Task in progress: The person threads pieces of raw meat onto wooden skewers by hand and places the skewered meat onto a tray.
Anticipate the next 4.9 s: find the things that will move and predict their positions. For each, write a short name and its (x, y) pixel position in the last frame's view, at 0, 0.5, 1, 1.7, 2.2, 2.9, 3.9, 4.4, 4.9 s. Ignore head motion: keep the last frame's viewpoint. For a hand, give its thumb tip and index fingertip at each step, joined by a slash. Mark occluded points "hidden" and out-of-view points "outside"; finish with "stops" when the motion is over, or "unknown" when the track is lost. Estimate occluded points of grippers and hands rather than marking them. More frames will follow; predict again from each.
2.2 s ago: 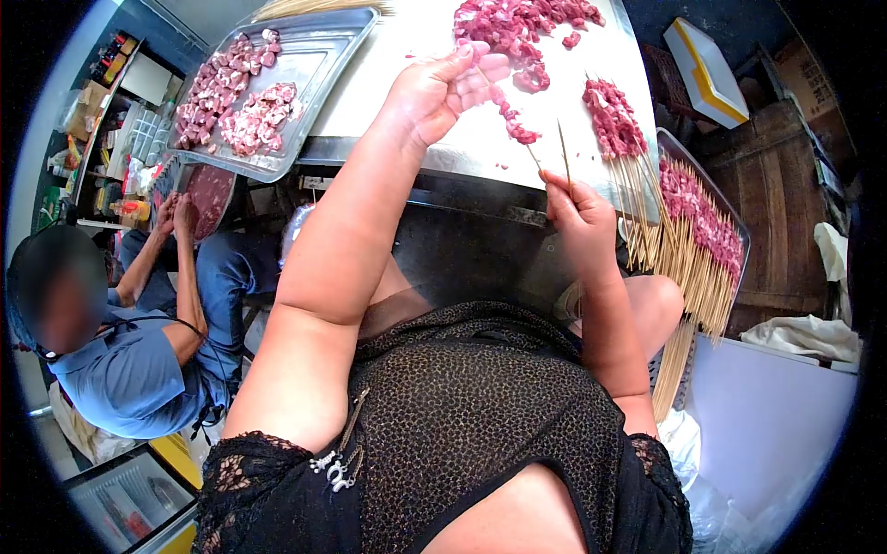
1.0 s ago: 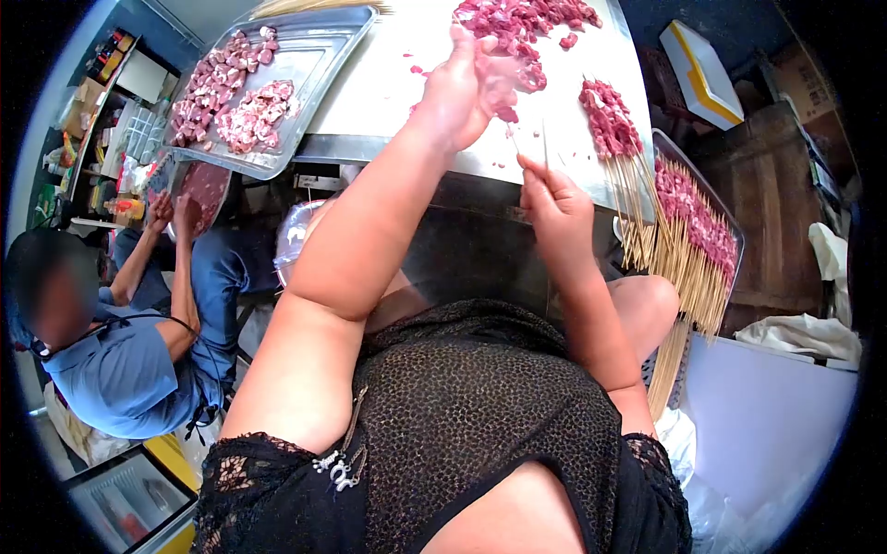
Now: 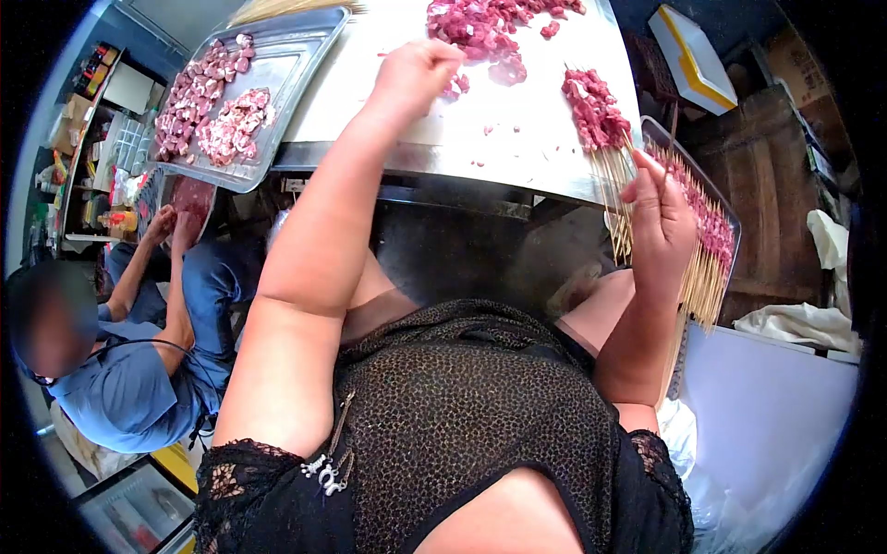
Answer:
wooden skewer: (549, 125) (562, 117) (442, 204) (525, 141) (531, 144) (530, 127) (534, 123) (517, 129) (527, 129)
piece of raw red meat: hidden hidden (456, 58) (470, 46) (482, 50) (502, 50) (506, 62) (490, 63) (501, 65)
left hand: (456, 69)/(458, 63) (490, 75)/(474, 72) (453, 48)/(463, 52) (463, 44)/(466, 35) (475, 54)/(478, 44) (486, 41)/(510, 47) (500, 62)/(511, 56) (482, 51)/(485, 40) (494, 63)/(498, 53)
right hand: (644, 175)/(633, 158) (574, 154)/(563, 147) (500, 264)/(491, 261) (549, 189)/(544, 169) (551, 186)/(549, 166) (557, 190)/(554, 169) (559, 182)/(555, 163) (551, 191)/(538, 175) (556, 191)/(549, 171)

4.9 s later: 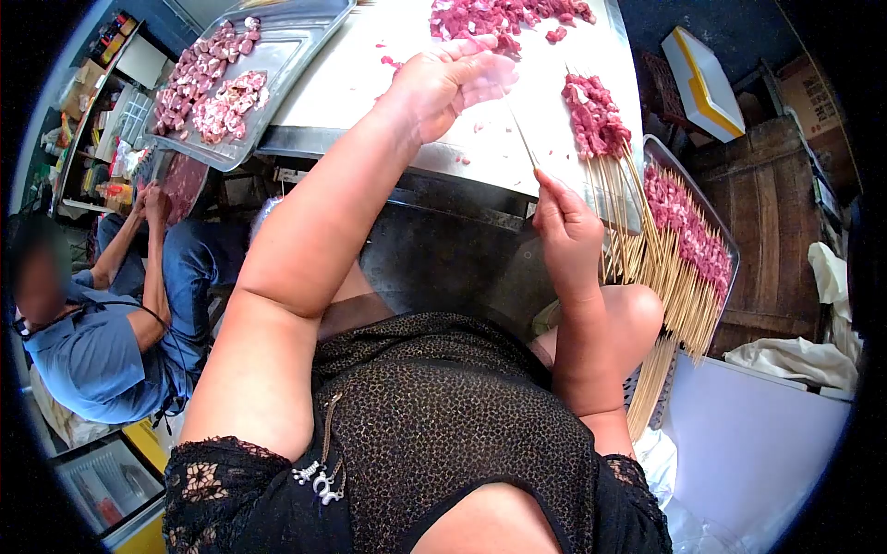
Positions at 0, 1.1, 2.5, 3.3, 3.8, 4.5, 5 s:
wooden skewer: (518, 127) (507, 121) (502, 121) (499, 110) (532, 106) (497, 113) (488, 115)
piece of raw red meat: (496, 58) (482, 74) (476, 71) (512, 103) (534, 124) (504, 132) (498, 134)
left hand: (488, 55)/(495, 47) (455, 35)/(475, 36) (457, 42)/(479, 45) (506, 98)/(517, 104) (415, 56)/(424, 47) (424, 32)/(434, 41) (424, 26)/(441, 31)
right hand: (545, 195)/(539, 174) (540, 191)/(536, 168) (531, 187)/(526, 169) (521, 186)/(513, 168) (547, 173)/(538, 154) (524, 179)/(515, 162) (523, 181)/(514, 164)

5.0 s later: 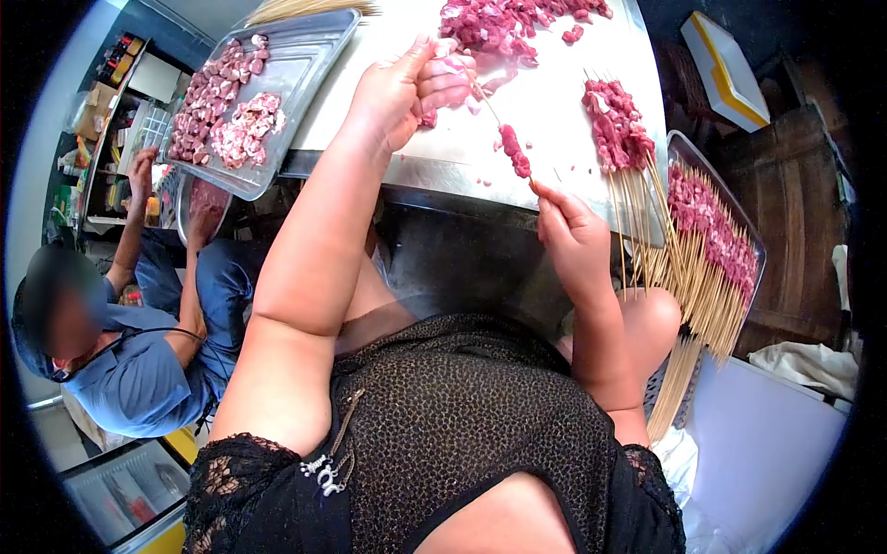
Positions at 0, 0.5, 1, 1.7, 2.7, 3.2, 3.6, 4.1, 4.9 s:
wooden skewer: (506, 136) (506, 139) (501, 141) (506, 139) (511, 137) (519, 126) (538, 120) (583, 112) (579, 123)
piece of raw red meat: (517, 155) (518, 160) (515, 164) (519, 158) (524, 158) (527, 145) (545, 141) (583, 135) (580, 146)
pale piece of fatty meat: (441, 51) (450, 60) (458, 71) (467, 87) (475, 90) (502, 87) (518, 81) (571, 65) (570, 82)
left hand: (431, 46)/(450, 48) (442, 57)/(451, 45) (459, 72)/(465, 56) (450, 56)/(458, 44) (454, 60)/(465, 44) (483, 75)/(495, 65) (502, 99)/(507, 103) (477, 137)/(485, 120) (490, 91)/(487, 88)
right hand: (543, 204)/(534, 186) (546, 207)/(539, 188) (546, 205)/(539, 186) (547, 203)/(540, 184) (551, 205)/(543, 184) (549, 195)/(540, 176) (564, 194)/(555, 173) (589, 189)/(578, 164) (586, 201)/(578, 178)

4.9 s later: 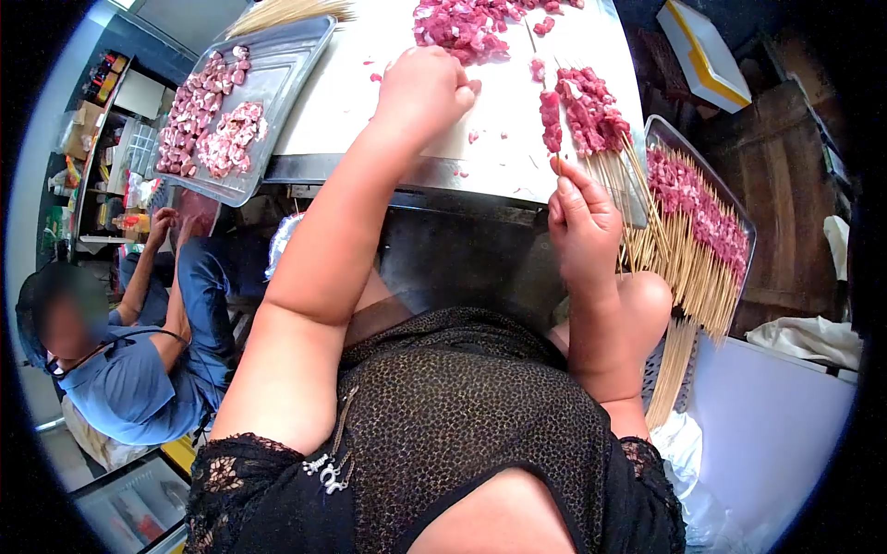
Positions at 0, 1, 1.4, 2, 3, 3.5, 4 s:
wooden skewer: (549, 108) (533, 112) (535, 113) (503, 132) (511, 123) stops
piece of raw red meat: (552, 130) (537, 133) (540, 133) (512, 149) (518, 142) stops
pale piece of fatty meat: (538, 69) (521, 77) (525, 79) (485, 102) (494, 91) stops
left hand: (461, 85)/(459, 83) (438, 78)/(422, 92) (463, 55)/(454, 47) (441, 50)/(463, 54) (421, 111)/(406, 112) (423, 119)/(413, 114) (393, 60)/(410, 59)
right hand: (561, 183)/(552, 162) (551, 184)/(540, 164) (553, 184)/(543, 162) (535, 196)/(526, 177) (540, 191)/(533, 170) stops

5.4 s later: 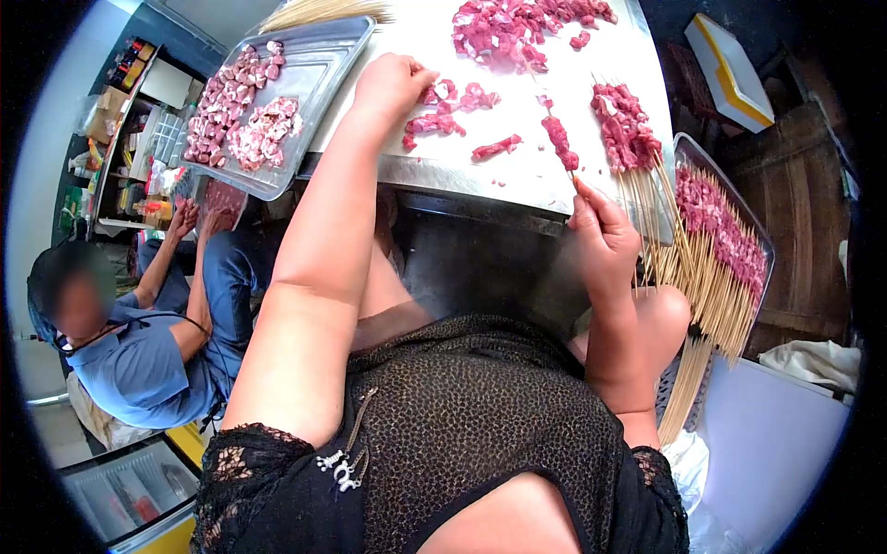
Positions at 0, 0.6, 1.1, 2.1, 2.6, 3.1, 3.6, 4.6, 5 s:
wooden skewer: (554, 129) (520, 142) (527, 144) (523, 146) (524, 147) (530, 144) (519, 149) (524, 137) (555, 154)
piece of raw red meat: (564, 150) (534, 162) (540, 165) (536, 166) (536, 164) (536, 162) (517, 144) hidden hidden
pale piece of fatty meat: (545, 102) (506, 119) (512, 121) (508, 123) (510, 119) hidden hidden hidden hidden
small piece of raw meat: (431, 83) (447, 56) (474, 58) (478, 66) (480, 64) (506, 82) hidden hidden hidden
left hand: (432, 77)/(420, 73) (434, 53)/(457, 61) (470, 62)/(484, 62) (473, 66)/(491, 65) (468, 63)/(489, 60) (500, 80)/(522, 81) (493, 69)/(521, 77) (478, 58)/(534, 80) (544, 103)/(568, 119)
right hand: (579, 203)/(579, 180) (557, 211)/(553, 189) (565, 214)/(559, 192) (561, 212)/(556, 193) (559, 209)/(554, 188) (557, 212)/(549, 192) (554, 228)/(555, 209) (541, 223)/(536, 200) (565, 229)/(563, 206)

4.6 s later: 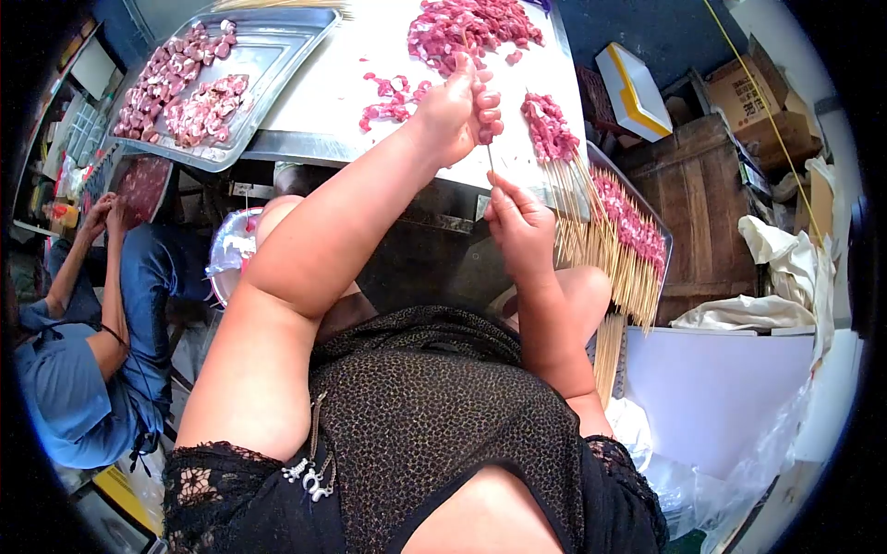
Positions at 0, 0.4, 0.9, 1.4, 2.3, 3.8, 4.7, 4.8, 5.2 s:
wooden skewer: (485, 122) (507, 138) hidden hidden hidden hidden hidden hidden hidden
bundle of meat skewers: (559, 161) (559, 161) (563, 163) (587, 157) hidden hidden hidden hidden hidden
piece of raw red meat: hidden hidden hidden hidden hidden (461, 123) (477, 96) (484, 99) (484, 107)
left hand: (460, 55)/(498, 79) (505, 98)/(517, 113) (497, 154)/(502, 119) (503, 155)/(509, 125) (508, 151)/(503, 134) (466, 126)/(474, 130) (473, 95)/(485, 97) (479, 97)/(491, 100) (479, 104)/(491, 108)
right hand: (496, 193)/(489, 176) (515, 198)/(510, 182) (575, 196)/(594, 173) (616, 232)/(610, 228) (599, 378)/(601, 377) (529, 221)/(517, 208) (539, 232)/(530, 222) (540, 233)/(532, 222) (531, 229)/(524, 217)

